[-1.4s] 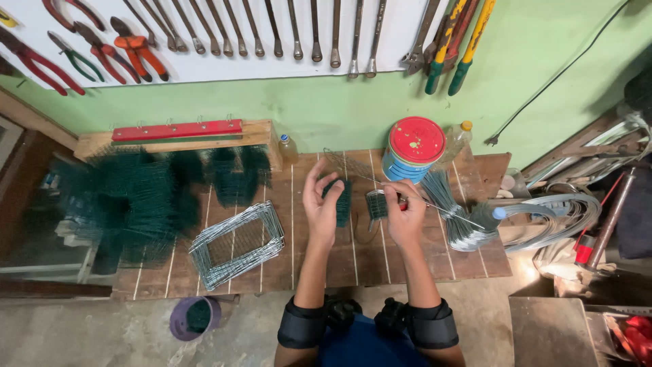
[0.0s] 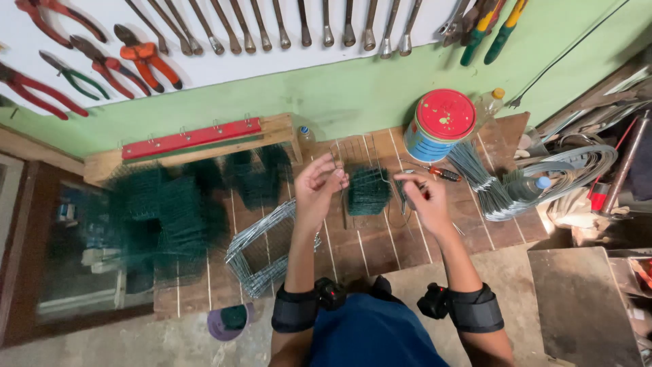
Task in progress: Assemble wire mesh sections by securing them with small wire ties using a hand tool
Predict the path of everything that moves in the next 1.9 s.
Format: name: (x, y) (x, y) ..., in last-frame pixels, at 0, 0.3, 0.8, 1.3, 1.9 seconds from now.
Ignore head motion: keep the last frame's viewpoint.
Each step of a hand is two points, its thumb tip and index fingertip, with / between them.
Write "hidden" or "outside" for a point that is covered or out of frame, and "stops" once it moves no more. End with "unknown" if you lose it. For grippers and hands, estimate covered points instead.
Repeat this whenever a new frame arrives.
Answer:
bent wire frame with mesh panel: (367, 183) (360, 190) (379, 187) (411, 180) (419, 198)
small red-handled hand tool: (423, 190) (402, 201) (413, 201) (450, 188) (446, 195)
left hand: (339, 172)/(333, 155) (339, 184)/(339, 168) (366, 200)/(354, 165) (400, 191)/(389, 181) (411, 199)/(406, 196)
right hand: (404, 185)/(397, 180) (381, 201)/(380, 190) (396, 195)/(396, 198) (428, 188)/(431, 182) (435, 194)/(442, 191)

